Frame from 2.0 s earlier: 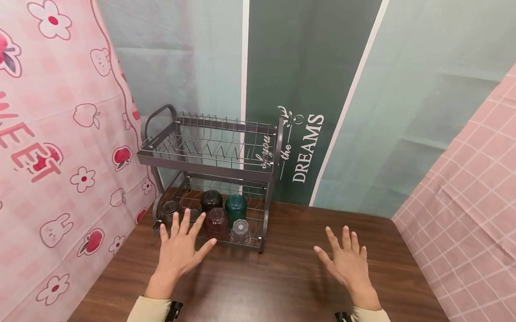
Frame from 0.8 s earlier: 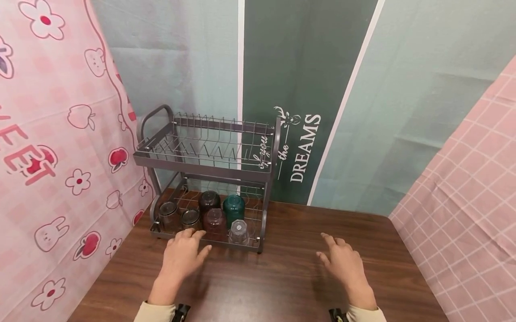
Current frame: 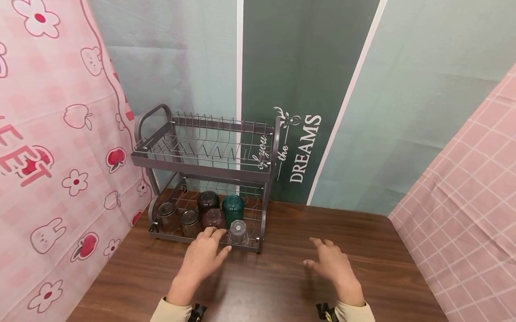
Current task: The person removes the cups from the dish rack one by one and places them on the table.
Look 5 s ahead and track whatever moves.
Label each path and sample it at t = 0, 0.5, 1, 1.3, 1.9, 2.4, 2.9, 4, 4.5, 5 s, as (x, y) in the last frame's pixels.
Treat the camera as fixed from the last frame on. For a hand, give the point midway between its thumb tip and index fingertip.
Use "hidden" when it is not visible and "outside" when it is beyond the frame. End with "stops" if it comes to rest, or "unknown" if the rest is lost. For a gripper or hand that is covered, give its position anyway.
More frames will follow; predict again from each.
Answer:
small clear glass: (237, 232) (237, 232) (237, 232) (237, 232) (237, 232) (244, 232) (246, 229) (254, 236) (259, 234) (261, 235)
left hand: (231, 242) (241, 242) (249, 240) (252, 237) (255, 234) (250, 232) (251, 226) (254, 232) (257, 231) (259, 232)
right hand: (314, 254) (304, 254) (293, 253) (288, 251) (277, 252) (274, 255) (279, 245) (276, 238) (275, 233) (273, 235)

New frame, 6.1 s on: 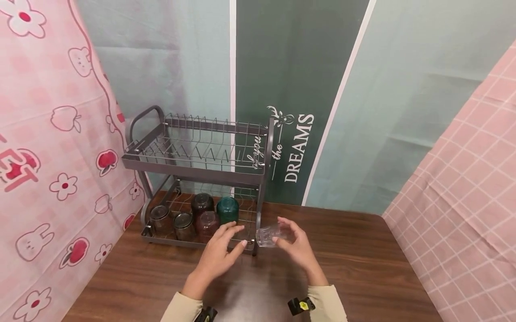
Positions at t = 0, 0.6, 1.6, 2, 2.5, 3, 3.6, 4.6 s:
small clear glass: (272, 236) (281, 233) (285, 225) (286, 224) stops
left hand: (250, 237) (240, 235) (222, 228) (218, 226) (218, 227) (219, 224) (218, 223) (222, 219)
right hand: (281, 232) (288, 228) (291, 220) stops

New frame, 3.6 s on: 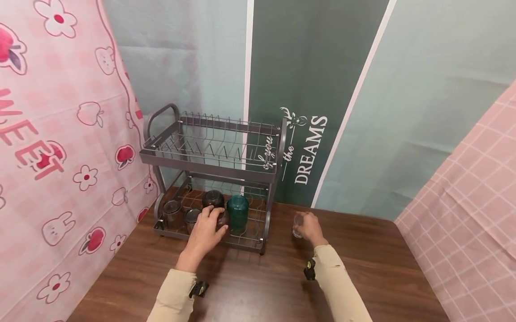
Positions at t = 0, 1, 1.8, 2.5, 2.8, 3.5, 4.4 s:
translucent pink tumbler: (220, 221) (225, 216) (234, 224) (241, 229) (247, 232) (251, 232) (259, 235)
left hand: (228, 220) (231, 216) (241, 224) (239, 222) (242, 223) (238, 225) (244, 228)
right hand: (302, 222) (300, 221) (295, 235) (291, 237) (288, 236) (283, 233) (276, 232)

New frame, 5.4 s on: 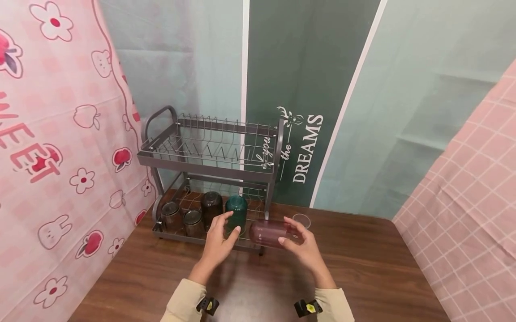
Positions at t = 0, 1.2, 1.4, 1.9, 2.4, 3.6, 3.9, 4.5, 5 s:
translucent pink tumbler: (272, 233) (298, 240) (302, 241) (313, 240) (317, 236) (318, 226) stops
left hand: (240, 221) (243, 216) (245, 215) (247, 210) (249, 207) stops
right hand: (287, 231) (308, 234) (311, 234) (321, 233) (325, 230) (324, 220) (322, 219) (322, 215) (318, 222)

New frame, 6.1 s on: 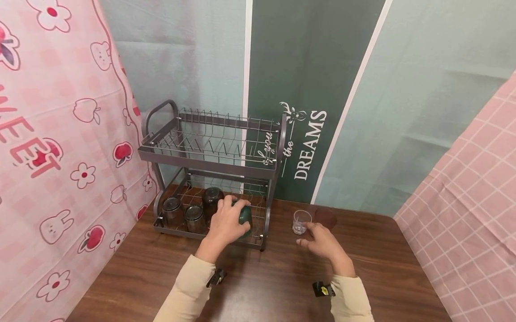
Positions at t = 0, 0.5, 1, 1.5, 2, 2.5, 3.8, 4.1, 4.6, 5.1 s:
teal tumbler: (244, 216) (245, 222) (248, 221) (252, 223) (258, 230) (262, 232) (283, 238) (292, 239) (306, 241) (320, 242)
left hand: (253, 215) (250, 218) (250, 217) (247, 218) (250, 223) (255, 227) (238, 221) (234, 218) (228, 214) (221, 214)
right hand: (307, 235) (298, 234) (294, 233) (291, 231) (288, 231) (286, 235) (302, 237) (309, 238) (318, 239) (330, 238)

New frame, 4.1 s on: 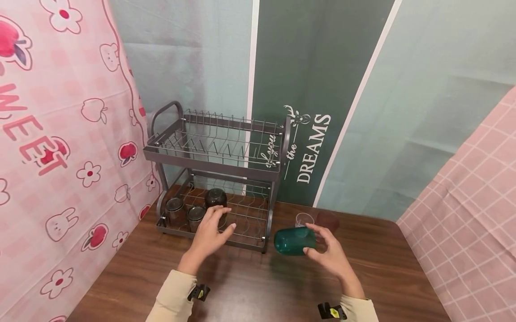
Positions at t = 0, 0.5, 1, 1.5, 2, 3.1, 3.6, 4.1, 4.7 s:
teal tumbler: (295, 241) (309, 243) (323, 245) (331, 246) (340, 244) (344, 238) stops
small smoky gray glass: (196, 218) (196, 218) (196, 218) (196, 218) (196, 218) (199, 215) (201, 210) (203, 211) (209, 217)
left hand: (237, 219) (231, 215) (224, 215) (216, 215) (211, 214) (206, 215) (207, 210) (210, 212) (217, 217)
right hand: (312, 240) (321, 242) (332, 241) (342, 238) (349, 237) (352, 231) (351, 231) (349, 238) (343, 246)

